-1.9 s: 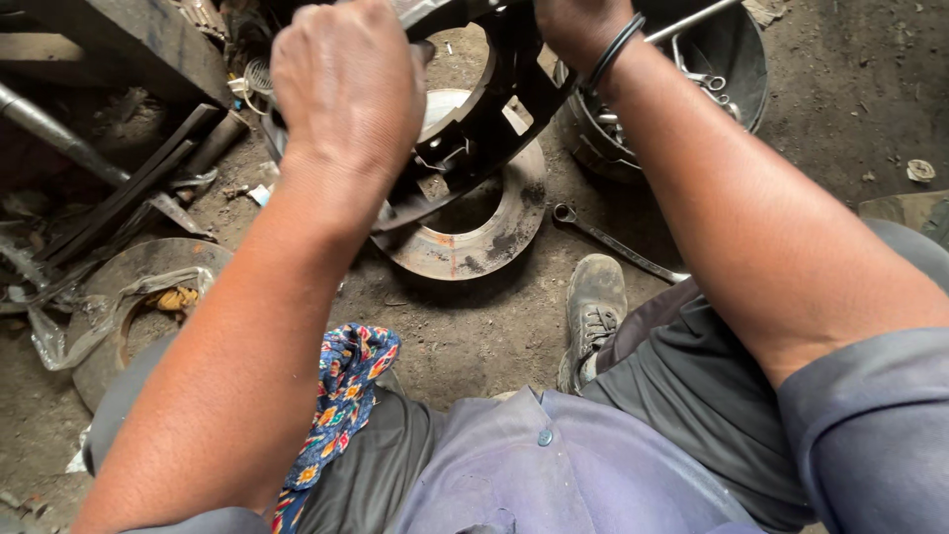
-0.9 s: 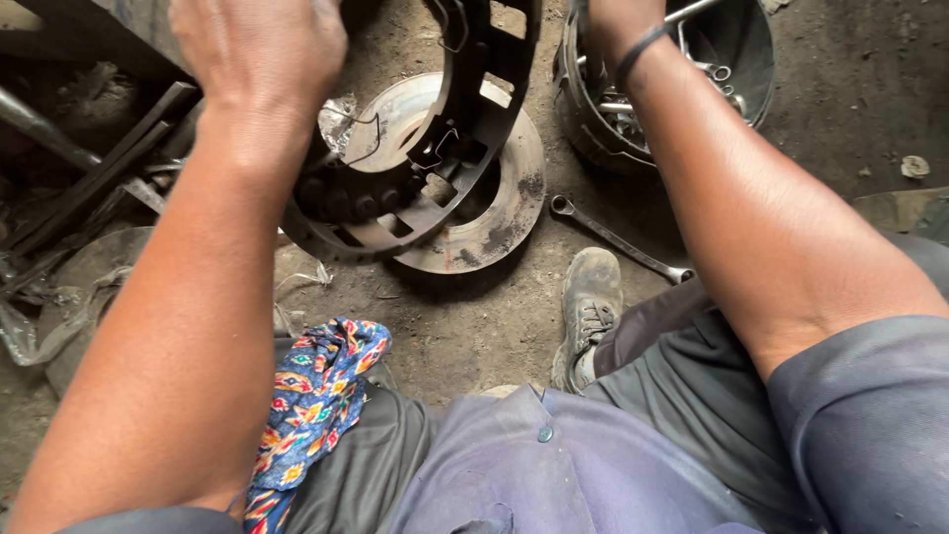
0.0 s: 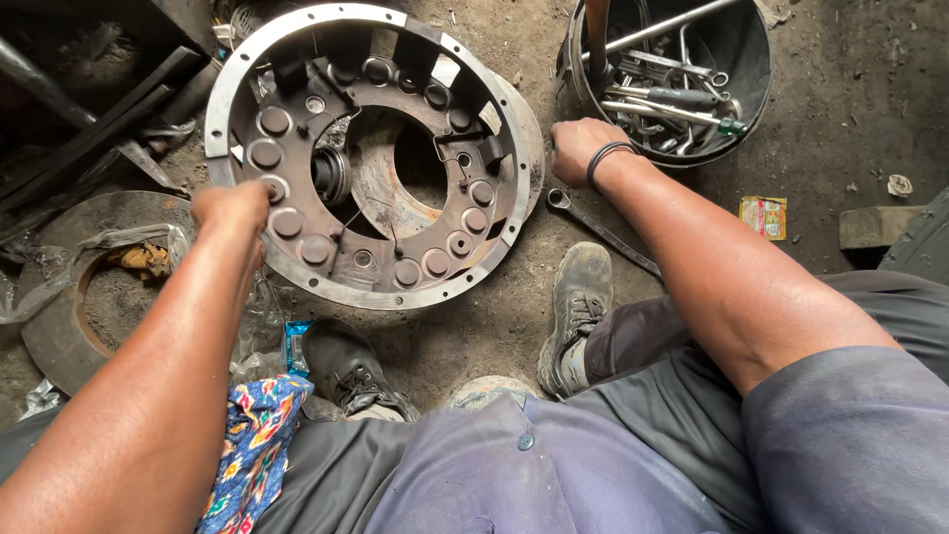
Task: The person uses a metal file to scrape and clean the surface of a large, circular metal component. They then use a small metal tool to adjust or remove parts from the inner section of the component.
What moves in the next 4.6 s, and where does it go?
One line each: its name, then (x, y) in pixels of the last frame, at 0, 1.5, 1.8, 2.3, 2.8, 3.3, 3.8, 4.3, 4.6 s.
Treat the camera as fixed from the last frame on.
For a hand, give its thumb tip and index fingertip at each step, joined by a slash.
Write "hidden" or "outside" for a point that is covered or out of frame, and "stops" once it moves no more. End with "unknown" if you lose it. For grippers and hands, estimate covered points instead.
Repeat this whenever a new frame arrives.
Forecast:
round metal clutch cover: (371, 159) (391, 168) (422, 160) (424, 153) (435, 150) (434, 148) (438, 155) (461, 179) (463, 176)
flat metal file: hidden hidden hidden hidden (481, 142) (448, 160) (411, 178) (403, 170) (401, 167)
left hand: (268, 187)/(238, 208) (297, 213)/(271, 225) (320, 212)/(303, 218) (331, 219)/(311, 226) (340, 216)/(324, 200) (323, 150)/(302, 136) (314, 157)/(293, 158) (339, 179)/(305, 155) (341, 176)/(308, 152)
right hand: (566, 159)/(564, 148) (530, 178)/(543, 186) (555, 182)/(574, 185) (551, 189)/(570, 186) (500, 161)/(503, 153) (469, 171)/(463, 168) (422, 183)/(425, 181) (416, 177)/(421, 174) (410, 178)/(418, 178)

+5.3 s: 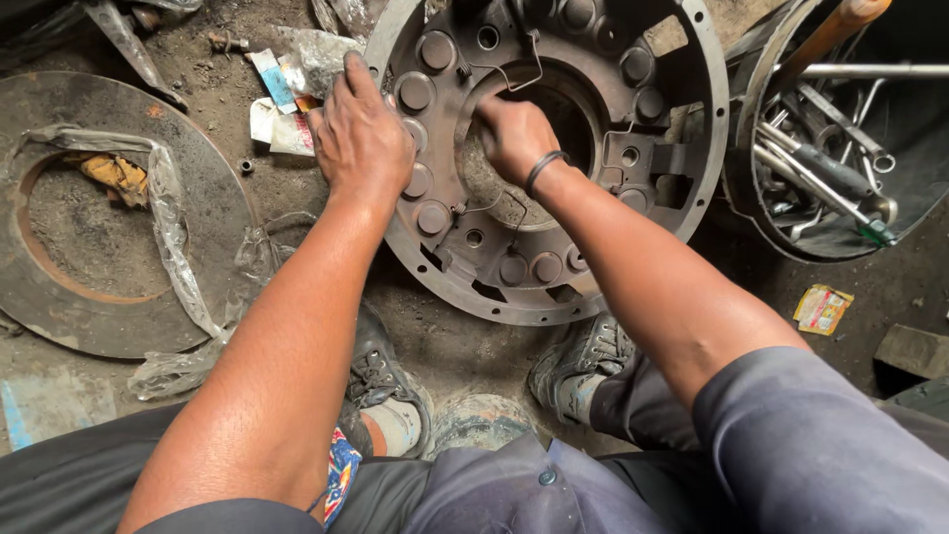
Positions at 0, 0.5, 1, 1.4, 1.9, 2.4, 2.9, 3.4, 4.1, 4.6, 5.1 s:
flat metal file: (474, 110) (454, 160) (455, 121) (464, 130) (459, 179) (466, 141) (464, 199) (460, 148) (457, 155) (448, 155) (464, 118)
left hand: (382, 102)/(344, 58) (380, 104)/(341, 61) (380, 114)/(343, 69) (381, 115)/(344, 74) stops
right hand: (480, 138)/(472, 127) (465, 156)/(457, 150) (473, 146)/(466, 138) (469, 155)/(464, 146) (476, 176)/(461, 172) (476, 165)/(467, 161) (485, 183)/(473, 182) (487, 159)/(475, 155) (480, 160)/(465, 155) (465, 154)/(464, 147) (481, 145)/(473, 138)

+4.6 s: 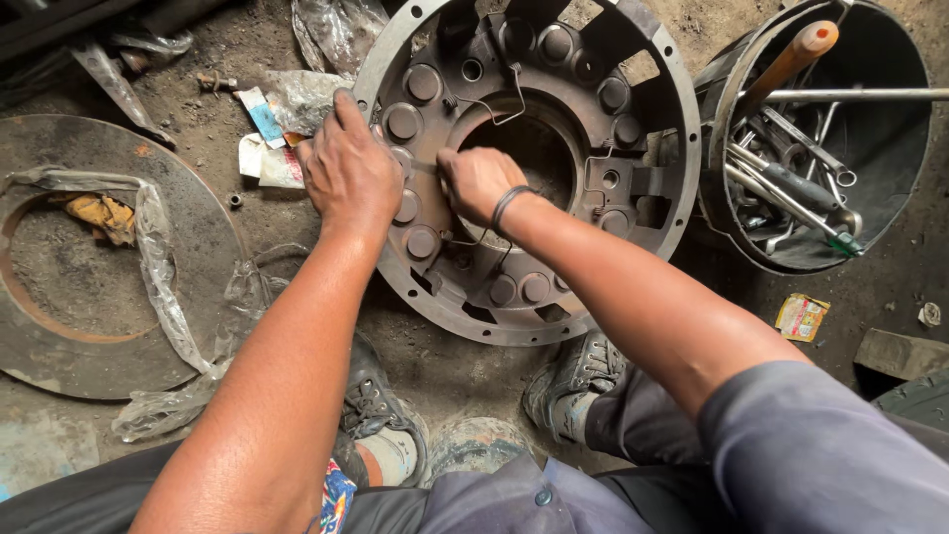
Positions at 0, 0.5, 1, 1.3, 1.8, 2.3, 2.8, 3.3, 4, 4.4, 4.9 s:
flat metal file: (437, 168) (455, 131) (443, 192) (462, 136) (508, 87) (505, 71) (472, 114) (503, 73) (505, 78) (511, 90) (515, 91)
right hand: (455, 168)/(454, 160) (471, 159)/(463, 150) (475, 181)/(457, 171) (475, 159)/(468, 144) (516, 118)/(518, 114) (502, 115)/(505, 113) (494, 116)/(498, 123) (497, 107)/(499, 113) (505, 117)/(507, 115) (504, 99)/(507, 102) (498, 105)/(500, 108)

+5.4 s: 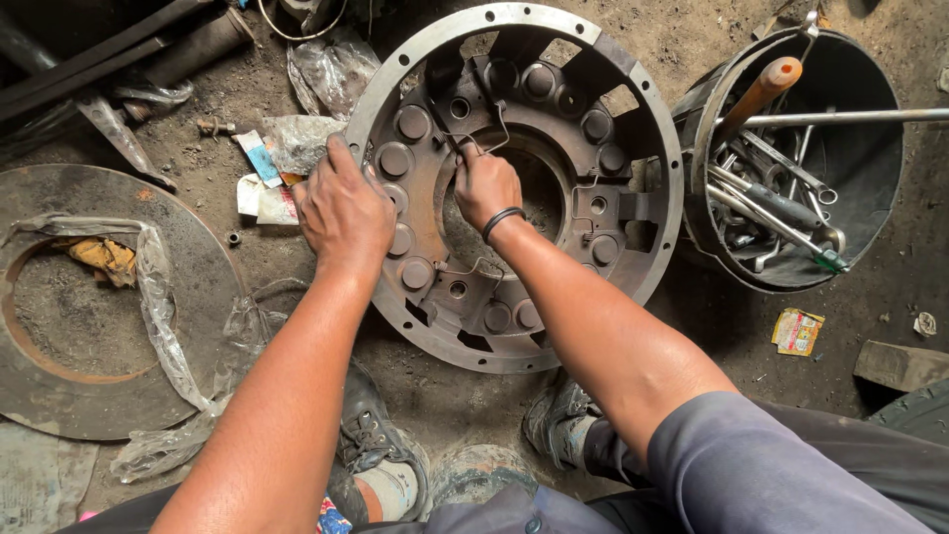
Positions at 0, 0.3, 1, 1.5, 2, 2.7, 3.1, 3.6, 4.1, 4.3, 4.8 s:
flat metal file: (455, 145) (456, 146) (488, 102) (482, 112) (490, 101) (472, 160) (481, 269) (460, 250) (496, 259) (481, 259) (487, 263)
right hand: (466, 154)/(471, 153) (469, 150)/(472, 150) (488, 130)/(491, 133) (477, 136)/(481, 139) (471, 138)/(477, 144) (484, 184)/(490, 182) (511, 251)/(502, 250) (498, 243)/(492, 243) (509, 252)/(500, 250) (508, 252)/(485, 250) (506, 263)/(502, 260)

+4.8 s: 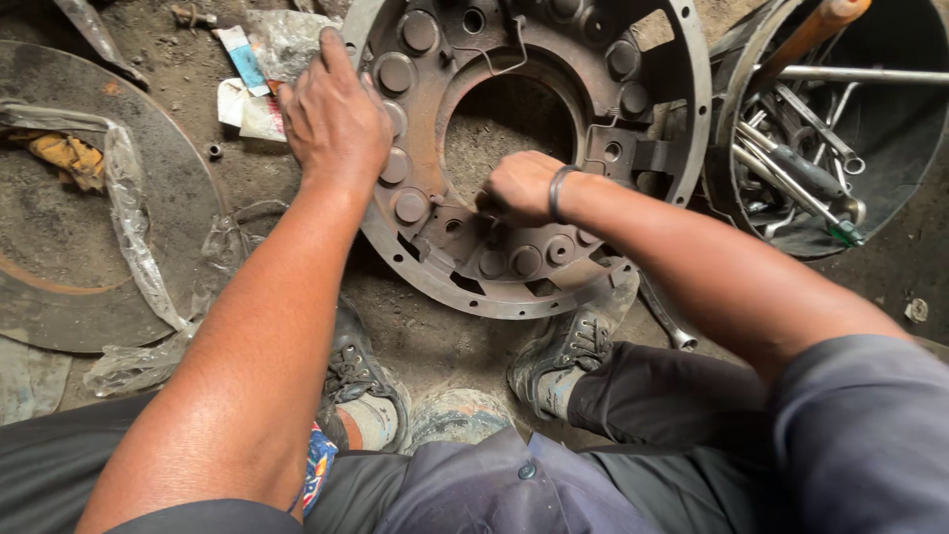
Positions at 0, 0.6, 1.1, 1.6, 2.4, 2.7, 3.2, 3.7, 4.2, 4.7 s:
right hand: (503, 212)/(498, 209) (513, 211)/(514, 203) (514, 200)/(512, 201) (527, 193)/(525, 192) (522, 198)/(521, 198) (518, 207)/(517, 203) (514, 212)/(510, 204) (509, 210)/(504, 206) (506, 221)/(506, 209) (504, 226)/(506, 216)

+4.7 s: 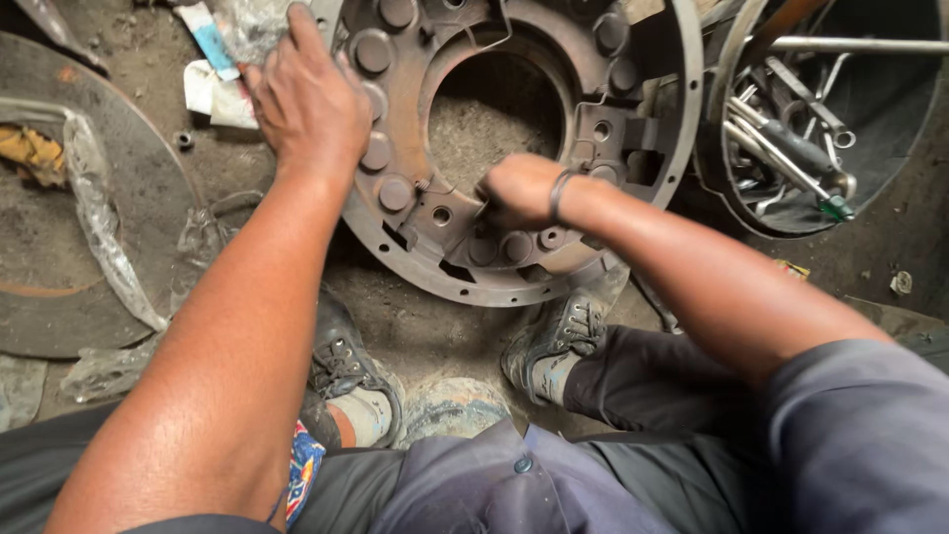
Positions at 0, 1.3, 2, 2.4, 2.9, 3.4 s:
flat metal file: (480, 215) (482, 211) (472, 226) (472, 232) (465, 237) (462, 242)
left hand: (336, 60)/(291, 8) (338, 54)/(296, 4) (330, 45)/outside (335, 36)/outside (332, 35)/outside (333, 30)/outside
right hand: (496, 213)/(497, 201) (495, 211)/(494, 194) (496, 228)/(498, 220) (500, 228)/(497, 217) (483, 239)/(495, 222) (488, 239)/(486, 218)

